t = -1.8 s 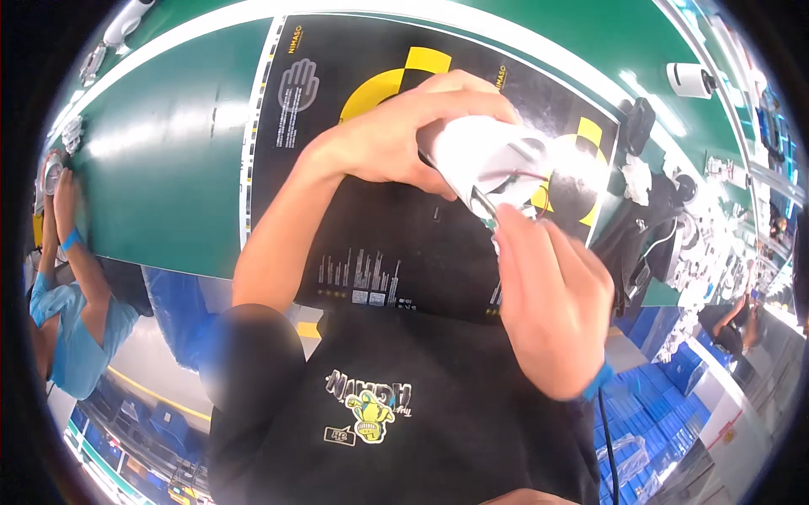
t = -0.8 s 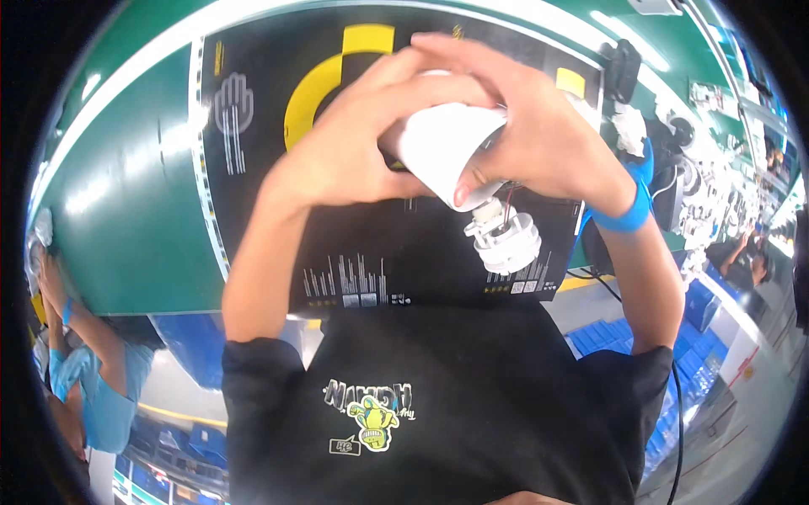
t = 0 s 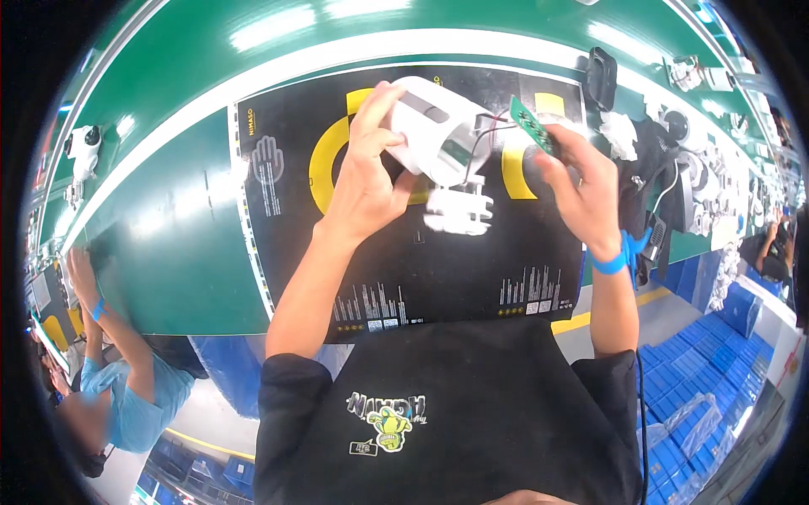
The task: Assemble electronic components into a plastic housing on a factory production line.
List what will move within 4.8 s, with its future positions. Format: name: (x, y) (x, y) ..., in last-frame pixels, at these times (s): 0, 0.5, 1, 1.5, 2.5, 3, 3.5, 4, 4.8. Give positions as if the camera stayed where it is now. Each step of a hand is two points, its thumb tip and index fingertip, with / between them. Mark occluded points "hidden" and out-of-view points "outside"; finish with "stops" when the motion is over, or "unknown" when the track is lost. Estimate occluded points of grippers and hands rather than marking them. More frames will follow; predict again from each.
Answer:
white cylindrical plastic housing: (436, 129) (437, 150) (434, 153) (432, 149) (444, 159) (459, 165) (456, 163) (455, 172) (425, 179)
white round inner assembly: (458, 210) (478, 245) (473, 239) (477, 236) (484, 234) (480, 234) (512, 236) (517, 257) (467, 169)
long green circuit board: (533, 128) (496, 180) (493, 172) (489, 167) (479, 170) (460, 167) (458, 151) (448, 158) hidden
narrow green circuit board: (455, 154) (426, 146) (419, 142) (417, 141) hidden hidden hidden (482, 179) hidden
left hand: (428, 165)/(400, 120) (435, 179)/(416, 120) (438, 179)/(410, 121) (436, 174)/(413, 119) (431, 161)/(432, 131) (435, 165)/(443, 145) (453, 188)/(452, 147) (447, 197)/(439, 150) (459, 222)/(427, 138)
right hand: (528, 162)/(537, 130) (514, 209)/(507, 162) (516, 199)/(506, 153) (503, 189)/(501, 151) (508, 183)/(473, 135) (487, 179)/(478, 139) (484, 156)/(479, 98) (508, 285)/(513, 224) (461, 216)/(459, 127)

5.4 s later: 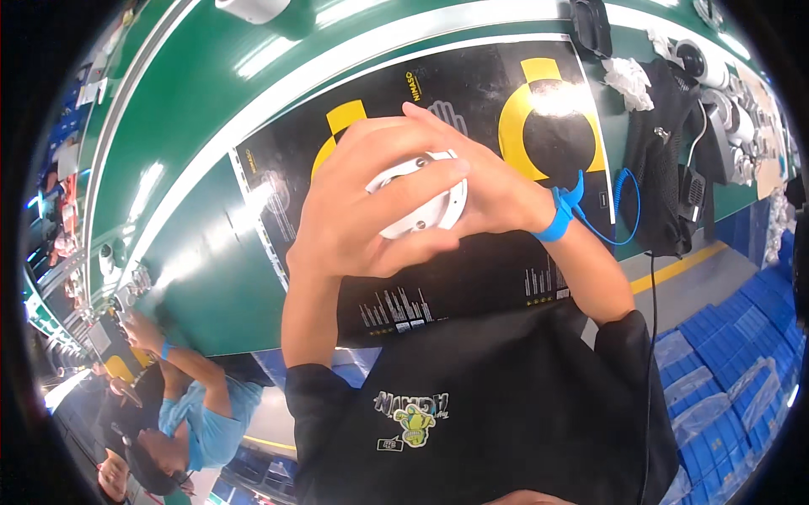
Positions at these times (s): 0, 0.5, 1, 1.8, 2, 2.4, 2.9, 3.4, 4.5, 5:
white cylindrical plastic housing: (430, 196) (432, 174) (446, 147) (434, 157) (436, 160) (444, 198) (436, 188) (431, 193) (478, 200) (458, 230)
white round inner assembly: (415, 196) (386, 177) (417, 135) (422, 148) (412, 159) (432, 231) (394, 194) (400, 184) (483, 210) (498, 217)
left hand: (446, 252)/(459, 170) (439, 218)/(421, 136) (450, 183)/(442, 74) (444, 187)/(397, 112) (458, 207)/(404, 136) (476, 268)/(439, 240) (424, 214)/(378, 167) (420, 209)/(376, 142) (506, 297)/(466, 137) (504, 250)/(462, 155)
right hand: (427, 231)/(402, 116) (426, 218)/(431, 99) (425, 183)/(465, 91) (419, 197)/(438, 104) (419, 200)/(440, 111) (430, 231)/(446, 153) (430, 224)/(427, 137) (428, 233)/(412, 142) (519, 269)/(468, 134) (518, 263)/(509, 193)

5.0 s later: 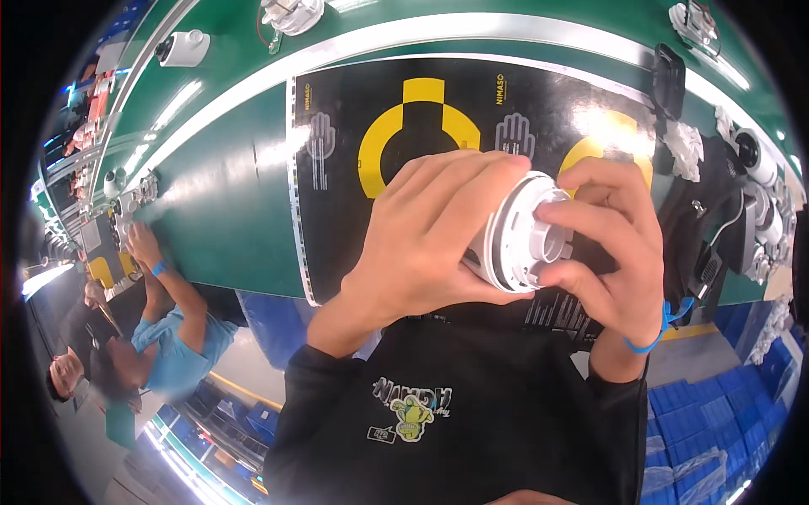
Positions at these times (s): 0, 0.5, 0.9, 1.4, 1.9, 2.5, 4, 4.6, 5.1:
white cylindrical plastic housing: (487, 234) (483, 246) (484, 256) (498, 237) (526, 227) (521, 318) (523, 272) (521, 286) (494, 267)
white round inner assembly: (531, 234) (536, 246) (530, 261) (529, 245) (482, 241) (538, 292) (573, 291) (573, 302) (565, 297)
left hand: (523, 266)/(517, 163) (513, 280)/(518, 175) (509, 301)/(523, 189) (522, 310)/(530, 173) (442, 248)/(498, 163) (527, 325)/(576, 252) (495, 389)/(567, 205) (532, 334)/(564, 241) (500, 338)/(527, 227)
right hand: (535, 285)/(549, 214) (536, 287)/(556, 229) (539, 288)/(557, 241) (615, 307)/(570, 136) (480, 299)/(527, 176) (550, 377)/(487, 272) (566, 363)/(548, 230) (536, 377)/(610, 252) (546, 372)/(583, 276)

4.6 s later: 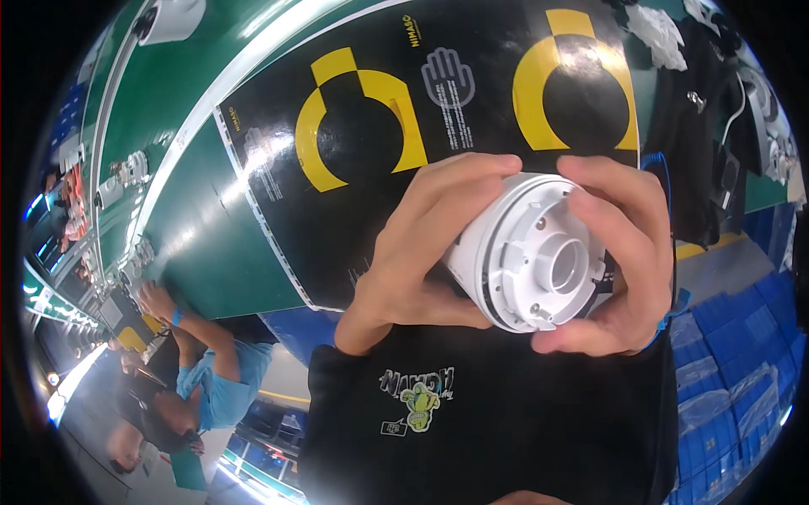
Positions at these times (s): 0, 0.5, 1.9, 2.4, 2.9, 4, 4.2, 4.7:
white cylindrical plastic housing: (480, 250) (448, 234) (428, 273) (417, 278) (421, 282) (499, 239) (531, 238) (508, 251)
white round inner assembly: (546, 256) (529, 255) (505, 279) (475, 286) (464, 290) (496, 332) (560, 303) (561, 275)
left hand: (519, 298)/(507, 183) (487, 308)/(466, 178) (477, 345)/(448, 303) (444, 347)/(348, 265) (467, 361)/(371, 249) (518, 384)/(493, 222) (537, 358)/(532, 199) (550, 329)/(516, 193)
right hand: (526, 353)/(575, 181) (527, 353)/(545, 223) (529, 375)/(523, 233) (478, 385)/(484, 244) (468, 367)/(510, 142) (478, 269)/(528, 234) (501, 268)/(565, 204) (649, 294)/(522, 165)

